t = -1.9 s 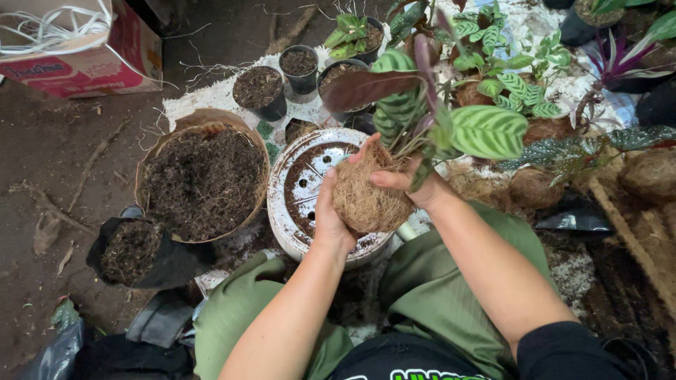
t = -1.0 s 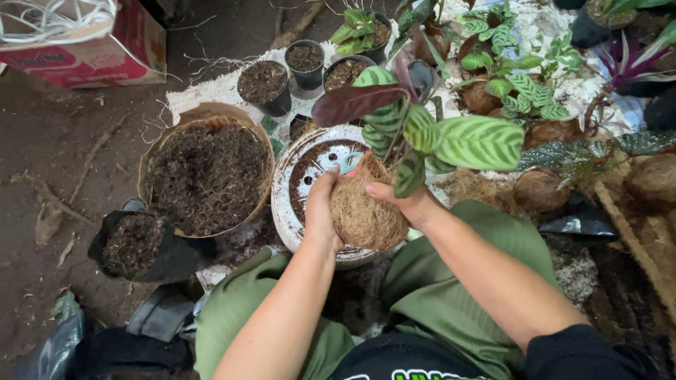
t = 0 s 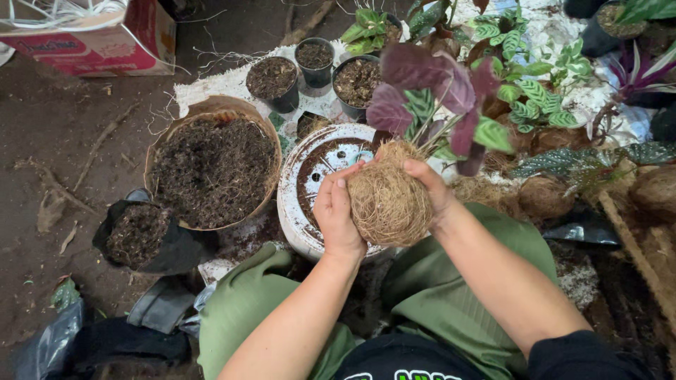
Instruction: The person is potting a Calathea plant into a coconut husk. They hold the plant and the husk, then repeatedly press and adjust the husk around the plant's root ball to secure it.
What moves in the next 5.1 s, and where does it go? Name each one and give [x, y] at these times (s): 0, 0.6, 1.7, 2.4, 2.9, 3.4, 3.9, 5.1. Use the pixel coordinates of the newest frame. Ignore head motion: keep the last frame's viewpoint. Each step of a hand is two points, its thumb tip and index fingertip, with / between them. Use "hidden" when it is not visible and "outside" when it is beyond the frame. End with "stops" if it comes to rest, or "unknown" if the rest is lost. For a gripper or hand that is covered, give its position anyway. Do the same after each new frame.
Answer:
Calathea plant with coconut-fiber-wrapped root ball: [392, 190] [387, 165] [374, 180] [375, 183] [370, 171] [373, 179] [367, 185] [370, 186]
left hand: [340, 178]/[357, 170] [365, 178]/[347, 149] [335, 163]/[337, 150] [331, 161]/[353, 153] [322, 155]/[357, 143] [356, 161]/[352, 155] [362, 177]/[367, 174] [378, 191]/[345, 160]
right hand: [407, 162]/[379, 159] [403, 149]/[392, 134] [384, 178]/[389, 142] [388, 155]/[373, 151] [401, 154]/[391, 139] [393, 183]/[402, 141] [414, 175]/[416, 136] [399, 146]/[388, 144]

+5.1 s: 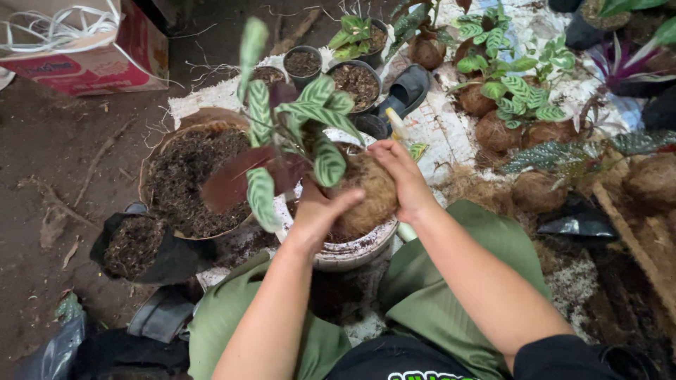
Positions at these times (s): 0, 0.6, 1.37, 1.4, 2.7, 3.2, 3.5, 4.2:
Calathea plant with coconut-fiber-wrapped root ball: [354, 188] [328, 170] [332, 180] [332, 181] [334, 179] [339, 178] [335, 175] [328, 177]
left hand: [361, 192]/[329, 163] [344, 176]/[314, 144] [303, 164]/[298, 150] [304, 164]/[300, 152] [286, 182]/[285, 167] [298, 165]/[307, 156] [305, 166]/[304, 155] [306, 175]/[299, 160]
right hand: [380, 147]/[370, 145] [345, 172]/[337, 143] [328, 170]/[328, 157] [327, 172]/[326, 159] [337, 162]/[342, 157] [345, 161]/[353, 149] [335, 179]/[347, 158] [315, 180]/[331, 148]

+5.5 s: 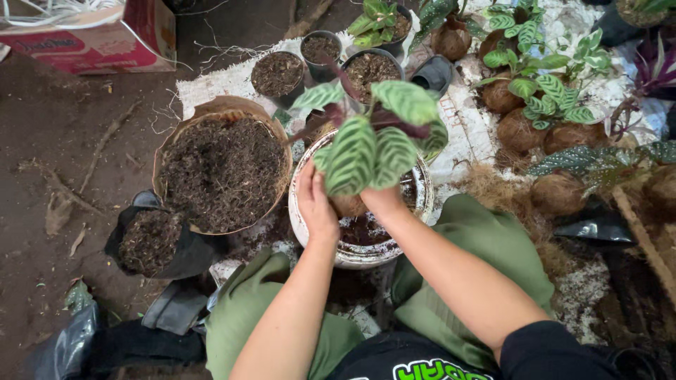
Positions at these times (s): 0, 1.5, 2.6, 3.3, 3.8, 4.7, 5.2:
Calathea plant with coconut-fiber-wrapped root ball: [354, 179] [357, 170] [363, 160] [372, 168] [382, 156] [390, 160] [397, 160]
left hand: [318, 175]/[315, 161] [327, 166]/[328, 159] [311, 159]/[319, 142] [323, 174]/[357, 155] [324, 151]/[360, 136] [342, 151]/[357, 139] [351, 154]/[360, 140]
right hand: [348, 162]/[348, 158] [342, 194]/[366, 144] [367, 160]/[379, 136] [401, 158]/[408, 124] [426, 144]/[410, 107] [392, 159]/[393, 132] [404, 171]/[395, 132]

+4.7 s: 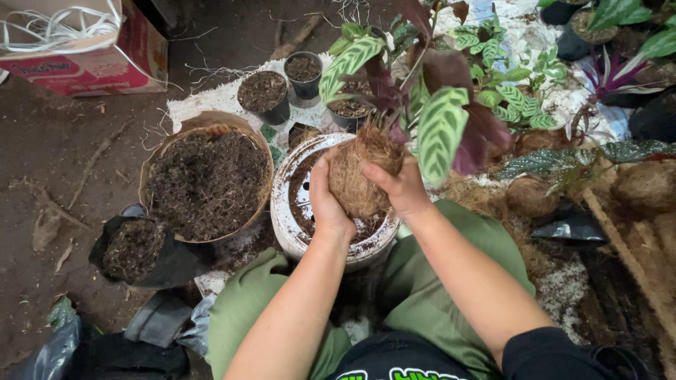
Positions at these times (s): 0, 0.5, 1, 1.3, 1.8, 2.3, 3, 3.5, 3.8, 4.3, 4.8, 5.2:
Calathea plant with coconut-fiber-wrapped root ball: [365, 169] [371, 169] [369, 165] [371, 168] [366, 176] [364, 170] [363, 170] [373, 175] [370, 179] [371, 175] [372, 183] [375, 173]
left hand: [320, 161]/[335, 150] [327, 163]/[337, 151] [319, 169]/[328, 147] [328, 159]/[339, 151] [318, 164]/[340, 155] [317, 158]/[350, 152] [313, 156]/[340, 150] [331, 155]/[352, 152] [328, 161]/[346, 156] [328, 157]/[334, 150] [334, 162]/[343, 164] [334, 158]/[348, 157]
right hand: [366, 167]/[368, 144] [377, 177]/[370, 144] [374, 162]/[372, 141] [379, 178]/[369, 138] [369, 169]/[369, 145] [373, 186]/[379, 154] [370, 184]/[395, 124] [387, 178]/[381, 135] [373, 192]/[365, 154] [379, 174]/[370, 151] [380, 191]/[366, 161] [378, 169]/[368, 145]

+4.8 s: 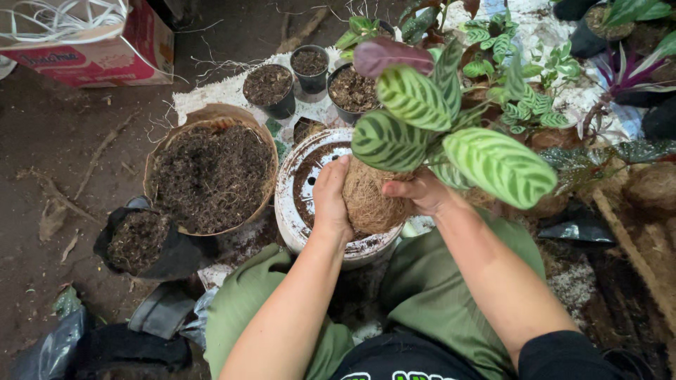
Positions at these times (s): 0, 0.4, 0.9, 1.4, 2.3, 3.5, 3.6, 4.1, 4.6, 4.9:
Calathea plant with coconut-fiber-wrapped root ball: [381, 182] [385, 171] [373, 159] [366, 158] [357, 167] [370, 169] [370, 172] [376, 166] [373, 172] [388, 155]
left hand: [343, 159]/[352, 162] [343, 155]/[357, 155] [338, 151]/[350, 141] [322, 151]/[346, 140] [303, 165]/[335, 139] [329, 170]/[347, 143] [329, 177]/[342, 145] [331, 167]/[340, 137] [329, 174]/[345, 141] [304, 166]/[292, 146]
right hand: [389, 190]/[375, 159] [388, 167]/[377, 143] [366, 202]/[380, 136] [368, 220]/[385, 127] [387, 167]/[378, 153] [413, 160]/[396, 139] [408, 160]/[392, 138] [430, 134]/[403, 124] [438, 142]/[404, 132] [436, 139]/[396, 137]

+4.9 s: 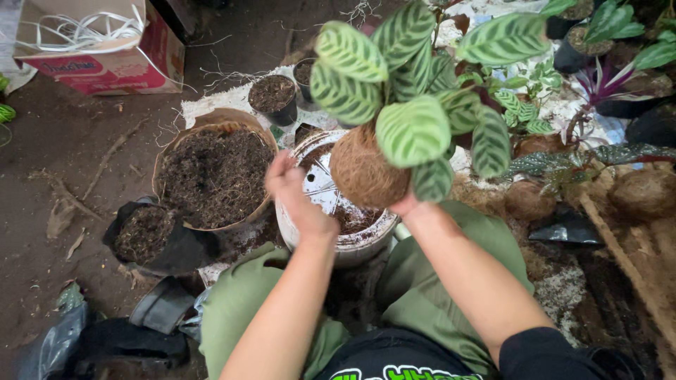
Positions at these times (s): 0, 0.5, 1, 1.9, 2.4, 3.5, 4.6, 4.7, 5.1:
Calathea plant with coconut-fiber-wrapped root ball: [373, 158] [390, 150] [388, 159] [384, 166] [372, 158] [336, 169] [348, 162] [348, 161] [335, 157]
left hand: [293, 167]/[282, 149] [261, 242]/[276, 210] [285, 225]/[292, 194] [291, 264]/[273, 221] [259, 291]/[224, 242] [319, 148]/[338, 153] [325, 145]/[339, 149] [324, 146]/[335, 148] [315, 162]/[308, 156]
right hand: [417, 143]/[380, 142] [429, 141]/[393, 136] [424, 142]/[392, 139] [422, 141]/[390, 138] [406, 137]/[370, 143] [371, 135]/[349, 140] [402, 116]/[383, 118] [399, 116]/[380, 119] [367, 117]/[343, 127]

